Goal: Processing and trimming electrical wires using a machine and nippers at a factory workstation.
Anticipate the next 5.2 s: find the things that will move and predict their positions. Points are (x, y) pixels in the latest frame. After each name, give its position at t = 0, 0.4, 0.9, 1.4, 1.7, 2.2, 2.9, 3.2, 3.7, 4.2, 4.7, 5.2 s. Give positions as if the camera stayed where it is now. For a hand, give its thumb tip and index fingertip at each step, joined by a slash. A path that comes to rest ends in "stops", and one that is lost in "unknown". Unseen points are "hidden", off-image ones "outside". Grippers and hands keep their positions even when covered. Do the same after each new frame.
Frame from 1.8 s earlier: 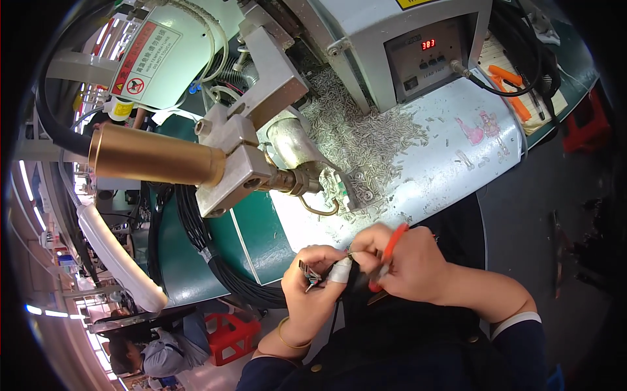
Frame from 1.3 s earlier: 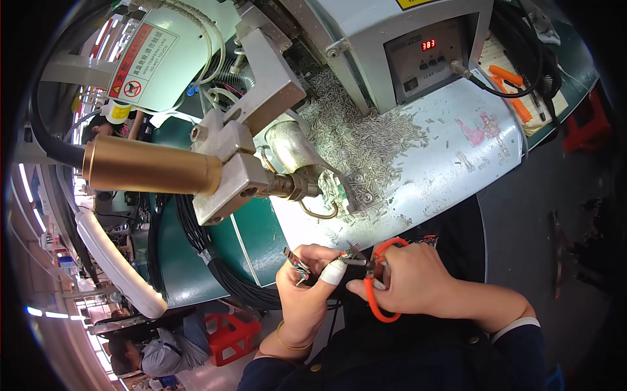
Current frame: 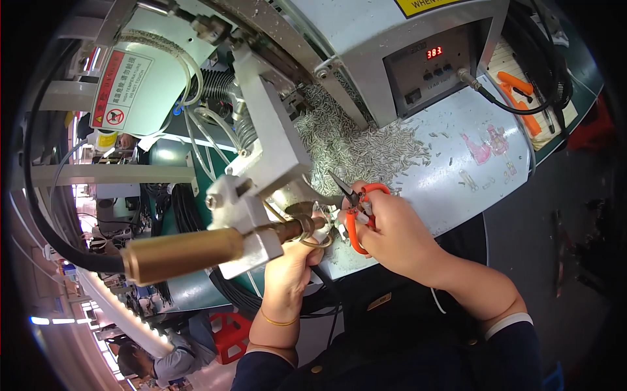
orange-handled nippers: (357, 206) (409, 243) (377, 260) (370, 263) (378, 296) (386, 279) (383, 239) (361, 199) (356, 206) (387, 255) (371, 264) (377, 302)
handful of black cables with stripped wire ends: (318, 227) (312, 259) (330, 286) (323, 282) (306, 277) (326, 282) (318, 230) (322, 225) (320, 225) (318, 264) (335, 285) (308, 286)
left hand: (320, 233)/(319, 217) (326, 260)/(330, 246) (335, 281)/(331, 275) (328, 272)/(326, 269) (332, 279)/(329, 271) (340, 279)/(331, 271) (324, 230)/(323, 221) (319, 227)/(318, 216) (318, 231)/(316, 216) (334, 265)/(337, 251) (337, 281)/(327, 274) (341, 284)/(334, 273)
right hand: (351, 217)/(355, 210) (369, 238)/(373, 235) (352, 264)/(363, 270) (339, 271)/(345, 286) (359, 281)/(363, 268) (351, 278)/(357, 274) (357, 244)/(374, 254) (342, 213)/(354, 212) (339, 218)/(353, 210) (357, 249)/(367, 245) (346, 286)/(356, 284) (376, 286)/(355, 274)

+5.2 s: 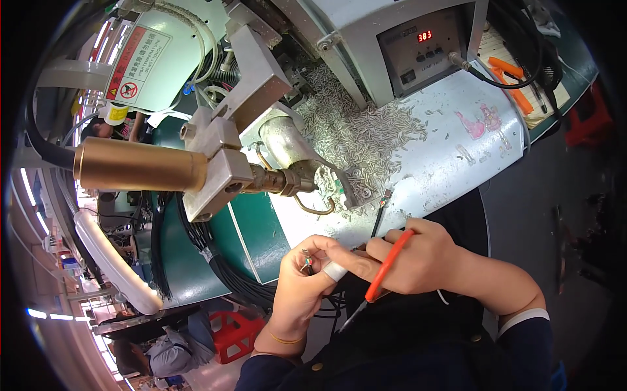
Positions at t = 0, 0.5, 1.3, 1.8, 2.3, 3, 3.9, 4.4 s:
orange-handled nippers: (381, 278) (403, 251) (399, 226) (355, 179) (358, 182) (386, 241) (389, 280) (395, 270)
handful of black cables with stripped wire ends: (310, 262) (343, 254) (323, 207) (325, 197) (323, 201) (348, 251) (348, 263) (354, 262)
left hand: (344, 261)/(337, 250) (346, 258)/(337, 246) (324, 208)/(325, 203) (319, 204)/(321, 195) (320, 209)/(322, 199) (343, 258)/(340, 244) (345, 266)/(345, 255) (349, 267)/(343, 255)
right hand: (380, 262)/(358, 247) (359, 258)/(365, 255) (364, 229)/(380, 241) (354, 190)/(359, 185) (354, 191)/(359, 185) (360, 241)/(374, 243) (372, 260)/(367, 251) (363, 262)/(370, 255)

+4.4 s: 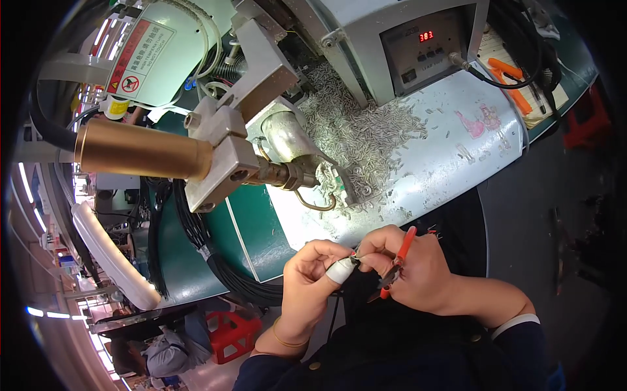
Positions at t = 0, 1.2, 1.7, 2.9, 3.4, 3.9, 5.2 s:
orange-handled nippers: (395, 267) (359, 177) (355, 181) (418, 111) (426, 114) stops
large taped bundle of black cables: (205, 251) (205, 251) (205, 251) (205, 251) (205, 251) (197, 269) (461, 201)
handful of black cables with stripped wire ends: (354, 260) (329, 191) (328, 195) hidden hidden hidden hidden
left hand: (348, 265)/(342, 253) (321, 201)/(322, 190) (321, 205)/(319, 190) (350, 308)/(356, 297) (351, 296)/(348, 274) (233, 244)/(203, 254) (171, 268)/(169, 258)
right hand: (363, 260)/(369, 252) (347, 184)/(355, 185) (349, 192)/(354, 182) (438, 122)/(436, 109) (426, 154)/(435, 152) (370, 288)/(374, 286) unknown

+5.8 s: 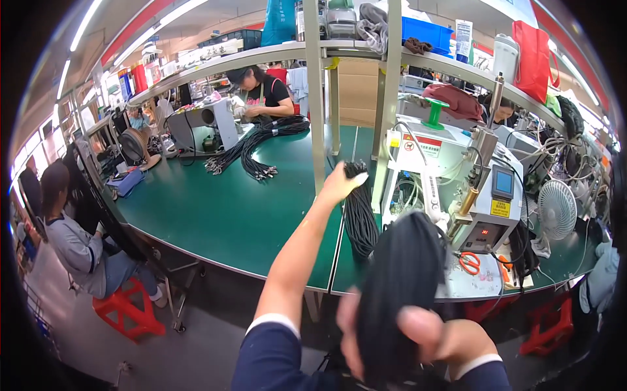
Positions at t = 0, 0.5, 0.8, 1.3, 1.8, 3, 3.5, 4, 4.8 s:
large taped bundle of black cables: (397, 254) (267, 216) (256, 204) (281, 195) (254, 228) (326, 220) stops
black mesh waist bag: (522, 249) (522, 249) (522, 249) (522, 249) (522, 249) (544, 249) (551, 311) (546, 360) (554, 336)
left hand: (364, 175)/(350, 168) (261, 323)/(257, 319) (219, 300)/(209, 293) (214, 127)/(212, 125) (244, 176)/(242, 177) (289, 317)/(281, 306) (304, 333)/(303, 325) (303, 343)/(307, 339) (450, 338)/(451, 348)
right hand: (417, 325)/(349, 316) (273, 264)/(277, 246) (314, 225)/(325, 217) (310, 267)/(318, 242) (362, 331)/(352, 318) (578, 245)/(578, 243) (588, 293)/(586, 291) unknown

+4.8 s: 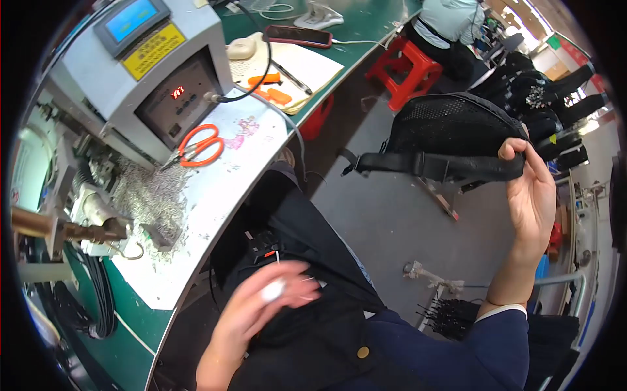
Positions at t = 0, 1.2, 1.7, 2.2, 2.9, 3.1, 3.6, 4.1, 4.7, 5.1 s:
black mesh waist bag: (456, 132) (459, 210) (450, 244) (458, 234) (495, 222) (460, 220) (391, 251) (394, 243) (411, 235) (393, 221)
left hand: (275, 281)/(297, 272) (299, 317)/(301, 301) outside unknown
right hand: (530, 146)/(522, 125) (458, 224)/(446, 217) (461, 230)/(447, 219) (481, 197)/(473, 189) (539, 174)/(532, 161) (477, 206)/(491, 185) (398, 266)/(390, 229) (387, 190)/(382, 179) (516, 150)/(510, 145) (519, 175)/(515, 171)

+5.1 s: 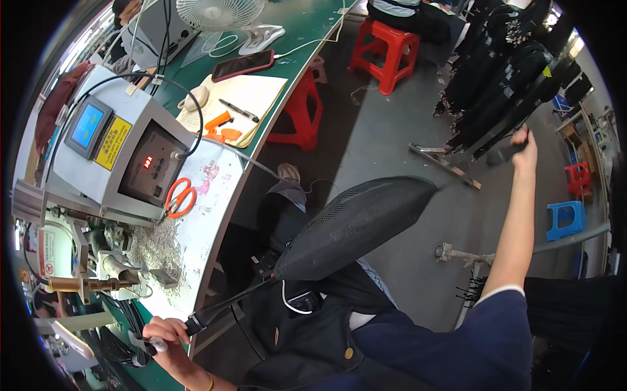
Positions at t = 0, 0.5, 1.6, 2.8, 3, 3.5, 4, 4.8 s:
black mesh waist bag: (353, 227) (326, 258) (349, 279) (371, 274) (371, 272) (368, 283) (363, 291) (363, 288)
left hand: (161, 335)/(171, 335) (233, 338)/(231, 339) (177, 346)/(189, 348) (207, 337)/(204, 329) (218, 332)/(216, 326) (261, 363)/(257, 354) (246, 372)/(247, 369) (271, 388)/(271, 386)
right hand: (529, 127)/(522, 124) (415, 222)/(414, 228) (412, 295)/(417, 281) (450, 297)/(441, 300) (435, 347)/(440, 346) (419, 329)/(424, 327) (423, 317)/(427, 315) (418, 302)/(423, 302)

